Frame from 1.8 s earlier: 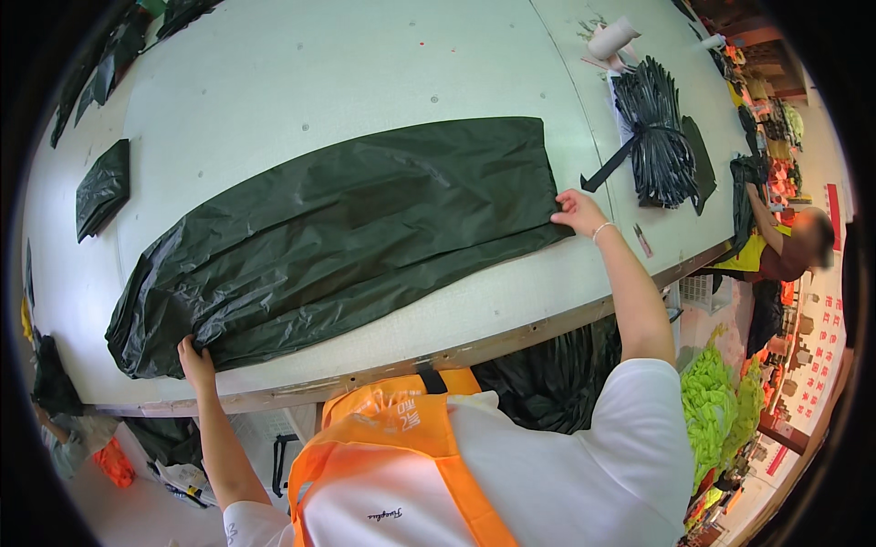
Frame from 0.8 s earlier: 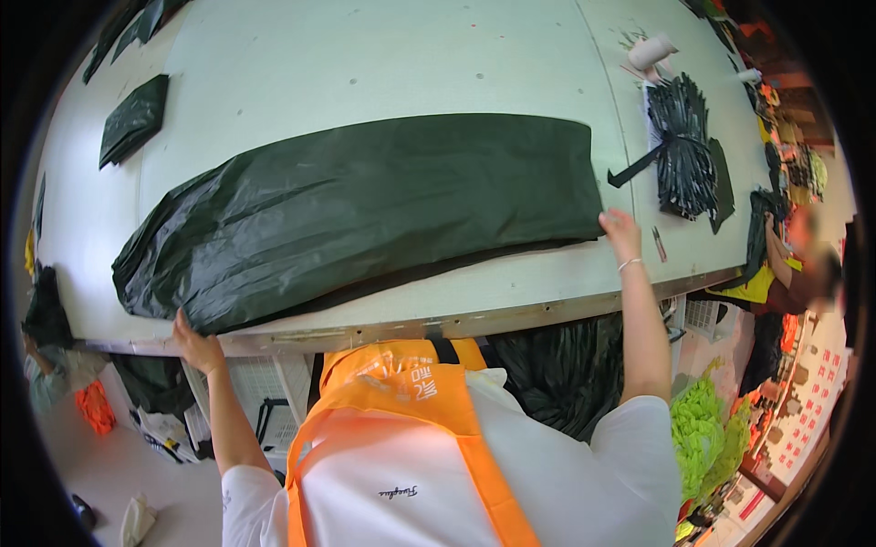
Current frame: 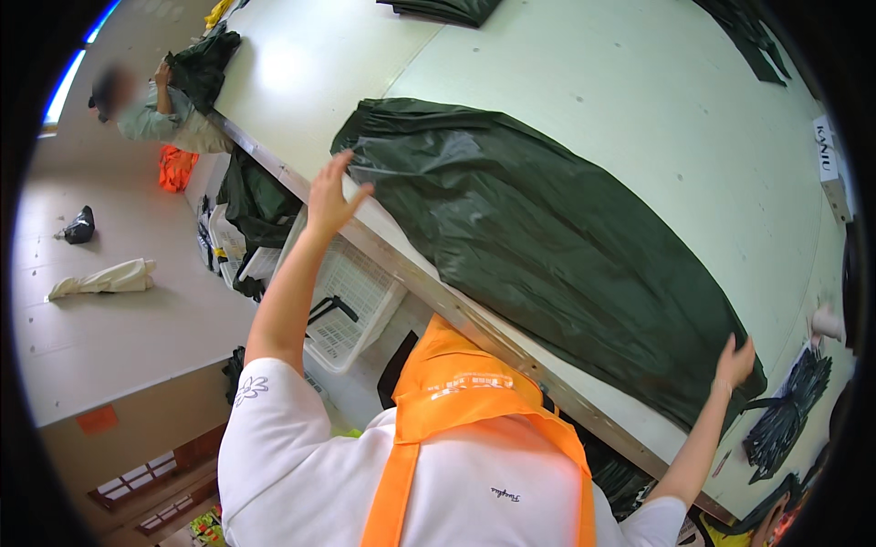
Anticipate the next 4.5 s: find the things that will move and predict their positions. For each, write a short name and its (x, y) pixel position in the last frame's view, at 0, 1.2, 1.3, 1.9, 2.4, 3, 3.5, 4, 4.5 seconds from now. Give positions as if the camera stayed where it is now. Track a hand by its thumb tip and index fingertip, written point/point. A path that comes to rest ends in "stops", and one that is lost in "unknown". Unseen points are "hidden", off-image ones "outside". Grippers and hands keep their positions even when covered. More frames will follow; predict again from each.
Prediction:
dark green rain pants: (554, 246) (515, 213) (514, 213) (571, 229) (620, 316) (598, 313) (586, 269) (530, 294) (525, 289)
left hand: (371, 187)/(349, 152) (394, 103)/(386, 111) (394, 103)/(384, 107) (482, 282)/(505, 246) (503, 301)/(536, 257) (420, 246)/(439, 205) (395, 199)/(421, 185) (400, 189)/(391, 182) (423, 202)/(409, 191)
right hand: (735, 336)/(751, 334) (472, 285)/(481, 252) (472, 283)/(483, 251) (518, 146)/(532, 134) (715, 341)/(735, 347) (691, 427)/(706, 402) (677, 420)/(683, 393) (683, 412)/(691, 415) (480, 265)/(490, 229)

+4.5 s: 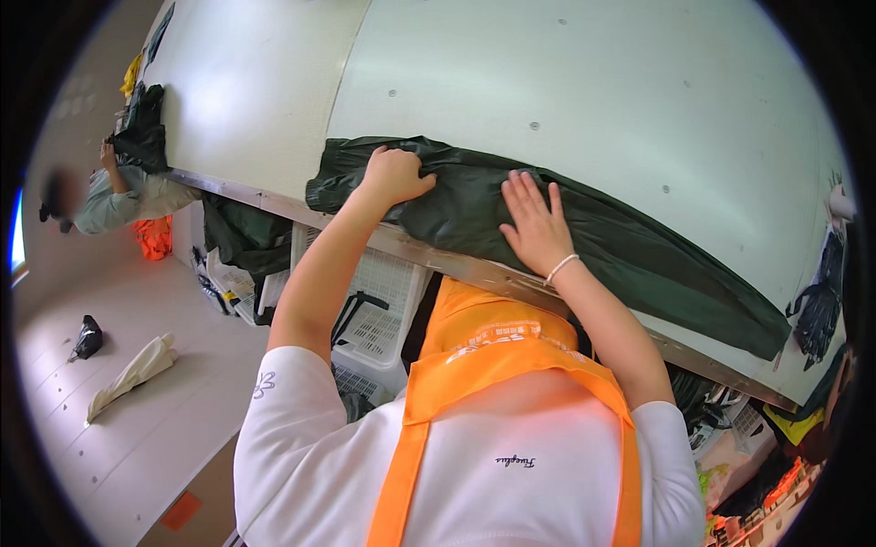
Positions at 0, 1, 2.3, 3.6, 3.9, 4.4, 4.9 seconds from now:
dark green rain pants: (568, 239) (597, 239) (593, 171) (549, 174) (568, 182) (571, 173) (554, 167)
left hand: (427, 181)/(407, 174) (477, 200)/(476, 159) (680, 230)/(675, 187) (399, 127)/(401, 123) (418, 124)/(411, 114) (458, 104)/(447, 67) (601, 191)/(604, 154)
right hand: (513, 228)/(512, 187) (500, 223)/(503, 181) (780, 307)/(777, 305) (667, 235)/(678, 217) (617, 307)/(622, 277) (676, 217)/(694, 194) (672, 247)/(669, 239)

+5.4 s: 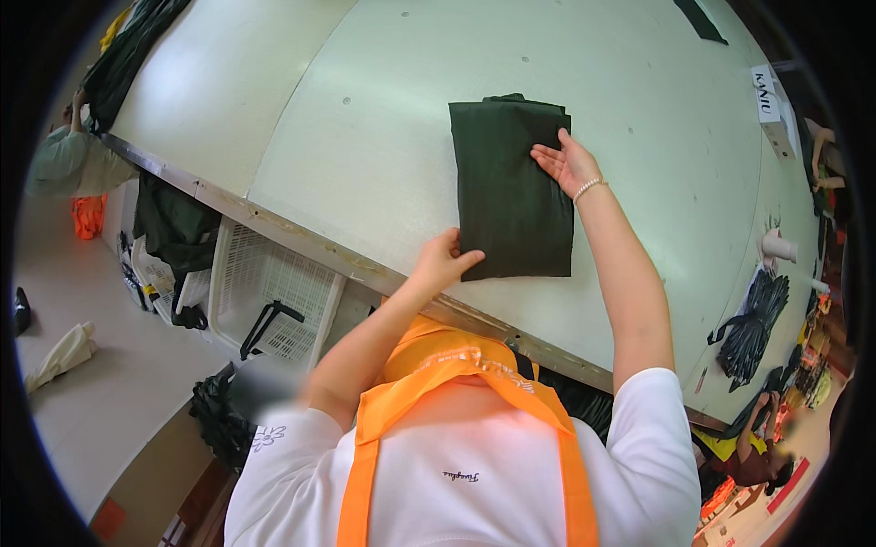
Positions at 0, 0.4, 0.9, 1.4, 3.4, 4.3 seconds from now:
dark green rain pants: (512, 189) (517, 192) (538, 204) outside outside outside
left hand: (481, 246)/(468, 246) (503, 250)/(476, 269) (537, 128)/(508, 98) outside (677, 368)/(683, 357) (579, 392)/(610, 366)
right hand: (565, 130)/(549, 142) (556, 153)/(582, 132) (572, 277)/(603, 274) (497, 15)/outside unknown

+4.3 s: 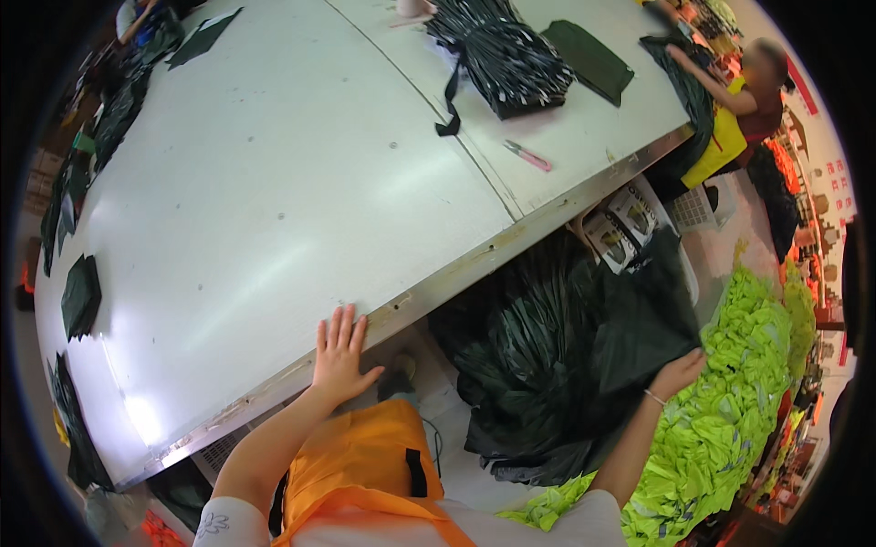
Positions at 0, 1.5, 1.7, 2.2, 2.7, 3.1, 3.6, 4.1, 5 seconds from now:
dark green rain pants: (641, 328) (159, 393) (101, 386) (181, 380) (182, 368) (183, 371) (146, 387) (157, 392) (185, 365)
left hand: (381, 368)/(361, 316) (127, 436)/(125, 431) (87, 439)/(83, 434) (155, 438)/(151, 448) (145, 411)/(135, 401) (140, 406)/(143, 415) (142, 391)/(135, 383) (142, 399)/(132, 397) (129, 399)/(118, 408)
right hand: (695, 349)/(696, 346) (340, 301)/(290, 268) (189, 161)/(149, 151) (327, 285)/(288, 273) (320, 276)/(292, 267) (313, 277)/(290, 269) (138, 368)/(124, 359) (142, 354)/(144, 350) (323, 380)/(325, 370)

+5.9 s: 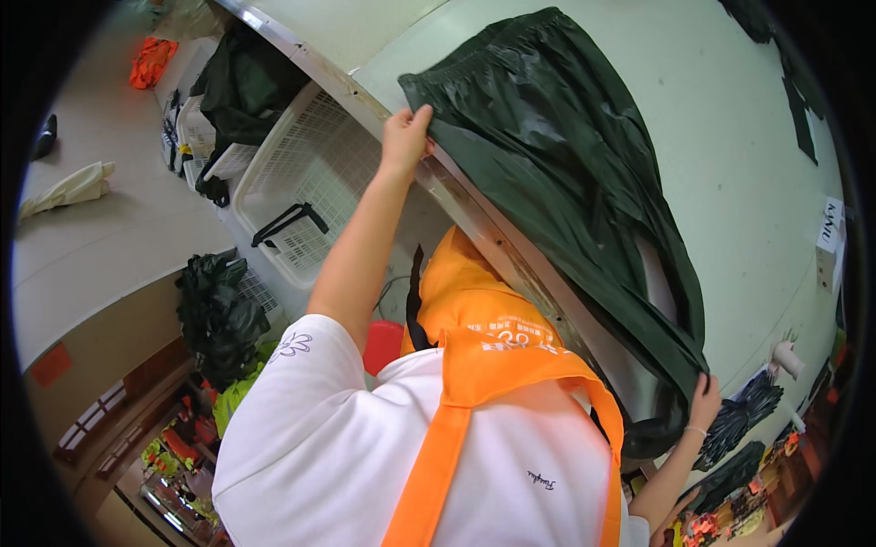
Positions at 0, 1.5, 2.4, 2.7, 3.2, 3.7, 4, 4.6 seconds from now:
dark green rain pants: (582, 191) (460, 95) (529, 106) (554, 123) (515, 116) (522, 112) (535, 129) (591, 154)
left hand: (427, 105)/(428, 120) (454, 109)/(437, 82) (486, 105)/(515, 87) (482, 104)/(524, 85) (428, 63)/(412, 44) (351, 92)/(363, 101) (335, 83)/(344, 83) (347, 100)/(359, 103)
right hand: (698, 376)/(703, 377) (669, 345)/(698, 348) (759, 347)/(755, 357) (756, 370)/(758, 377) (698, 414)/(694, 412) (630, 438)/(623, 443) (687, 455)/(682, 453) (671, 448)/(667, 445)

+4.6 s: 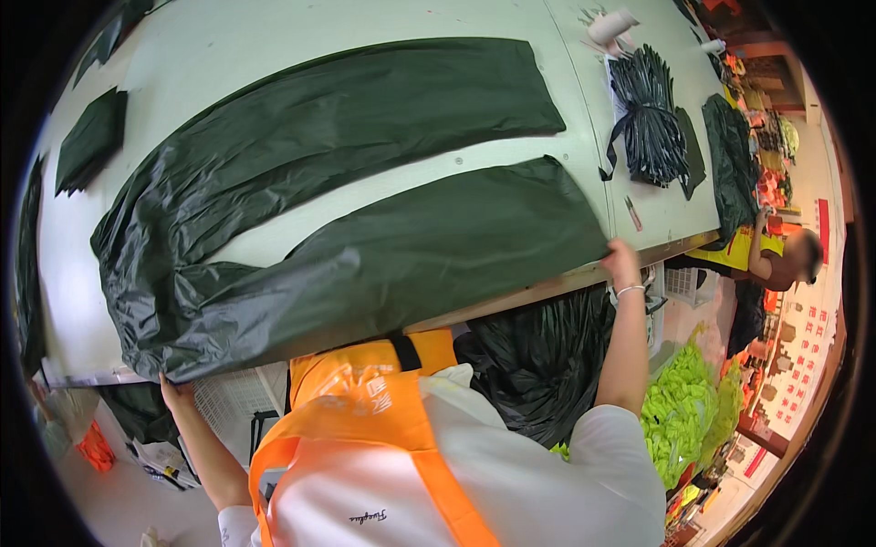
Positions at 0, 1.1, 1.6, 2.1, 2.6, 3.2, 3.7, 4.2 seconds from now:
dark green rain pants: (246, 212) (220, 245) (201, 250) (201, 254) (203, 263) (200, 259) (192, 254) (187, 250)
pink thread snips: (634, 213) (284, 225) (238, 236) (199, 247) (196, 293) (191, 277) (189, 270) (179, 266)
left hand: (161, 368)/(168, 358) (217, 286)/(197, 269) (216, 296)/(202, 277) (195, 268)/(192, 256) (201, 264)/(197, 267) (199, 264)/(194, 267) (176, 255)/(177, 258) (173, 253)/(173, 260)
right hand: (625, 231)/(620, 233) (268, 199)/(270, 188) (203, 262)/(211, 259) (198, 257)/(204, 259) (207, 300)/(211, 287) (205, 281)/(203, 274) (200, 273)/(200, 263) (187, 268)/(189, 262)

